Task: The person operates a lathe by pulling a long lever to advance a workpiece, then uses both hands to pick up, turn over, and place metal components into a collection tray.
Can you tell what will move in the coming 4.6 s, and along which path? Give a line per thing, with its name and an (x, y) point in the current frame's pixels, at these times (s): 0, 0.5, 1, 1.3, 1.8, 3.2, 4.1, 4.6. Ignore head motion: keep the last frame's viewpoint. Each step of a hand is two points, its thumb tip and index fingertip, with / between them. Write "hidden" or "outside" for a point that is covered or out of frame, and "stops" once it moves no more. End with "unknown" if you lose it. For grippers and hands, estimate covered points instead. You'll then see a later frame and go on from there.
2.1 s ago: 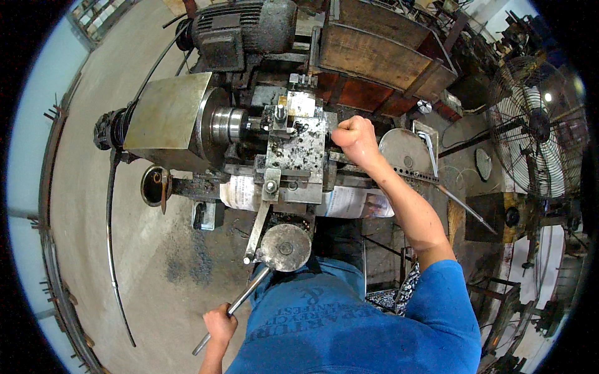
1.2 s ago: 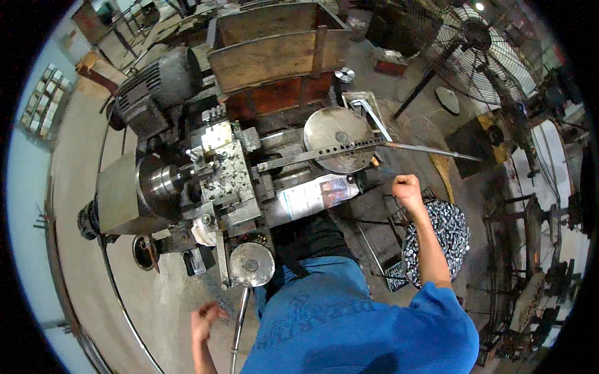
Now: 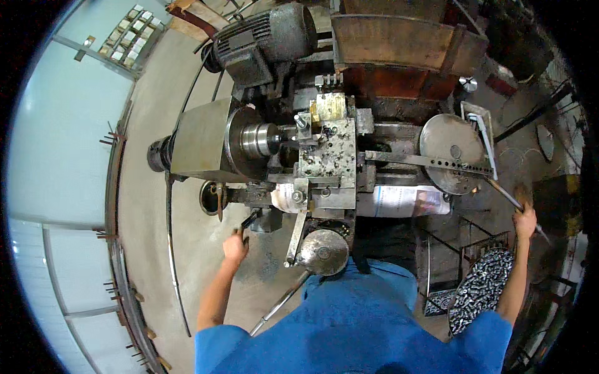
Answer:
steel feed lever on large disc: (518, 206) (486, 257) (477, 261) (475, 260) (494, 256) (508, 239) stops
small steel wrench: hidden hidden hidden hidden hidden (454, 213) (456, 229) (361, 128)
left hand: (247, 239)/(243, 230) (259, 309)/(267, 320) (260, 310)/(267, 322) (259, 310)/(266, 322) (259, 308)/(267, 320) (254, 216)/(248, 218) (261, 266)/(258, 262) (263, 302)/(272, 310)
right hand: (520, 217)/(527, 204) (484, 276)/(490, 270) (471, 283)/(475, 279) (469, 283)/(474, 280) (490, 268)/(500, 259) (457, 220)/(465, 203) (472, 238)/(472, 241) (370, 110)/(381, 114)

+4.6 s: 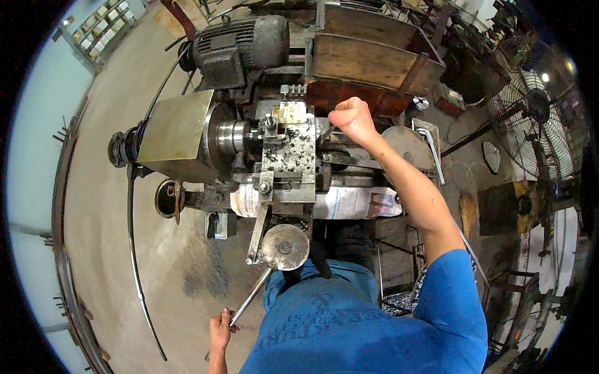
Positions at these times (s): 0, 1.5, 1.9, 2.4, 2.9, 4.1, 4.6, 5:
steel feed lever on large disc: (474, 257) hidden hidden hidden (453, 220) (451, 243) (440, 251) (435, 252)
small steel wrench: (327, 133) (327, 120) (324, 128) (326, 146) hidden hidden hidden hidden
lathe tool slide block: (290, 154) (290, 155) (290, 155) (290, 155) (289, 159) (284, 165) stops
left hand: (226, 308)/(235, 317) (228, 307)/(235, 321) (229, 308)/(236, 321) (228, 309)/(236, 323) (228, 313)/(235, 329) (218, 319)/(228, 336) stops
right hand: (337, 117)/(345, 121) (323, 104)/(323, 106) (324, 111)/(331, 111) (326, 129)/(336, 130) (451, 217)/(460, 200) (448, 255)/(457, 244) (434, 270)/(444, 261) (429, 274)/(441, 266)

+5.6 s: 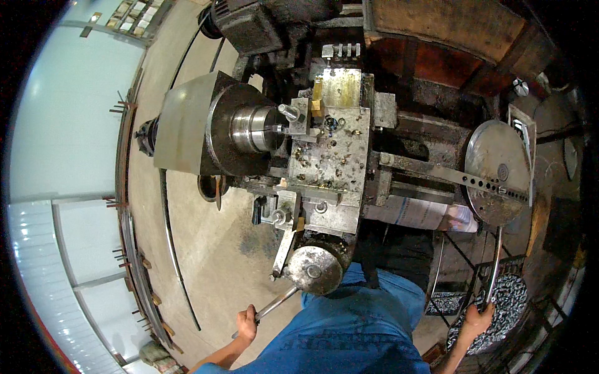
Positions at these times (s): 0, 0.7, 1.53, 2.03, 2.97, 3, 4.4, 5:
steel feed lever on large disc: (492, 284) (495, 280) (490, 310) stops
small steel wrench: hidden hidden (402, 133) (390, 125) (401, 96) (400, 102) (384, 118) (394, 107)
right hand: (474, 306)/(491, 301) (491, 306)/(504, 295) (417, 149)/(412, 125) (398, 108)/(401, 102) (394, 47)/(391, 49) (393, 50)/(391, 53) (386, 77)/(386, 80) (388, 64)/(389, 65)

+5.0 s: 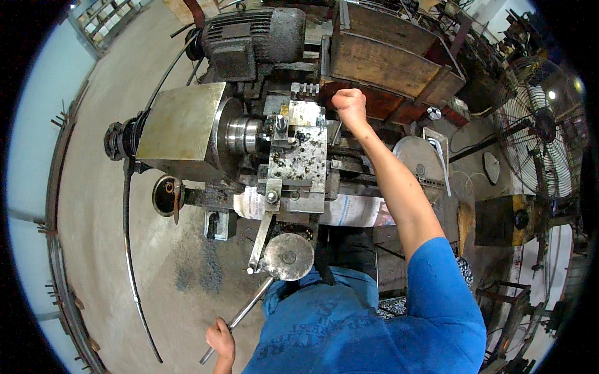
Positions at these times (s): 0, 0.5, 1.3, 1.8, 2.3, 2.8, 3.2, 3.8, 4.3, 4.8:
steel feed lever on large disc: (440, 263) (440, 263) (440, 263) (440, 263) (440, 263) (440, 263) (434, 260) (470, 214) (477, 227) (477, 227)
long collet clamp lever: (128, 262) (128, 262) (128, 262) (128, 262) (128, 262) (128, 262) (128, 262) (128, 262) (115, 249) (122, 273)
small steel wrench: (338, 132) (342, 130) (437, 215) (424, 195) (436, 178) hidden hidden hidden hidden hidden
left hand: (218, 318)/(224, 331) (217, 315)/(222, 327) (228, 284)/(225, 284) (225, 283)/(224, 282) (221, 274)/(219, 273) (221, 269)/(218, 268) (203, 238)/(199, 238) (210, 233)/(204, 229) (130, 236)/(129, 230) (129, 263)/(137, 271)
right hand: (337, 101)/(337, 102) (336, 100)/(338, 102) (452, 215)/(450, 215) (429, 191)/(426, 193) (442, 177)/(439, 176) (440, 194)/(440, 189) (426, 270)/(438, 258) (468, 218)/(473, 214) (334, 163)/(311, 138) (291, 156)/(283, 144)

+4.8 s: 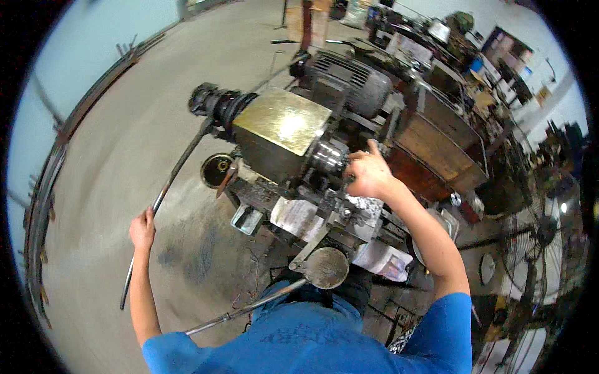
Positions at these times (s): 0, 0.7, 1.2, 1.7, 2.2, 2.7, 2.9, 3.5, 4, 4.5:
long collet clamp lever: (153, 210) (145, 215) (140, 205) (181, 225) (199, 217) stops
small metal fitting: (350, 164) (354, 164) (344, 165) (344, 162) (320, 217) (354, 227) (359, 229) (363, 231) (361, 235) (430, 164)
left hand: (150, 208)/(152, 220) (153, 199)/(153, 209) (142, 195)/(142, 207) (187, 230)/(179, 240) (301, 211)/(292, 213) (349, 220)/(355, 238) (354, 222)/(357, 242) (355, 226)/(362, 243) (359, 225)/(361, 247) (282, 203)/(281, 201)
right hand: (359, 190)/(354, 179) (358, 177)/(351, 167) (353, 177)/(344, 171) (346, 172)/(349, 168) (338, 243)/(335, 230) (367, 261)/(365, 238) (370, 262)/(368, 237) (374, 264)/(368, 240) (369, 264)/(368, 244) (428, 194)/(431, 174)

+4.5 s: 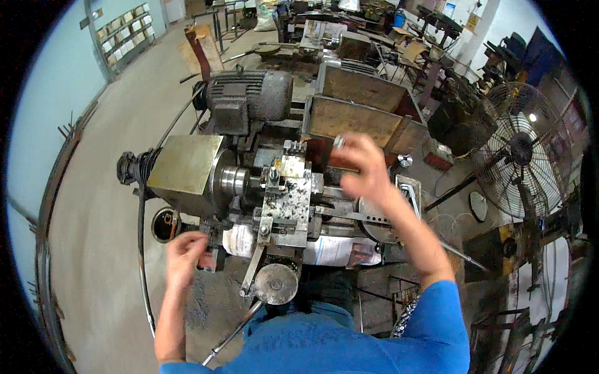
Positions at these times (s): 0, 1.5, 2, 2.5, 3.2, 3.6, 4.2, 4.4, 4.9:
long collet clamp lever: (141, 257) (141, 257) (141, 257) (141, 257) (141, 257) (146, 293) (114, 269) (115, 261) (122, 274)
small metal fitting: hidden (431, 287) (440, 289) (303, 245) (267, 171) (262, 175) (265, 171) (270, 175) (254, 182)
left hand: (203, 240)/(205, 239) (143, 260)/(142, 260) (136, 261)/(133, 253) (291, 251)/(297, 260) (153, 239)/(154, 231) (149, 299)/(145, 295) (111, 280)/(111, 280) (121, 264)/(118, 257) (193, 260)/(194, 256)
right hand: (345, 175)/(340, 153) (429, 292)/(435, 291) (434, 287)/(435, 286) (317, 287)/(301, 261) (269, 199)/(270, 191) (260, 195)/(262, 186) (250, 185)/(256, 180) (267, 190)/(267, 180) (427, 233)/(428, 224)

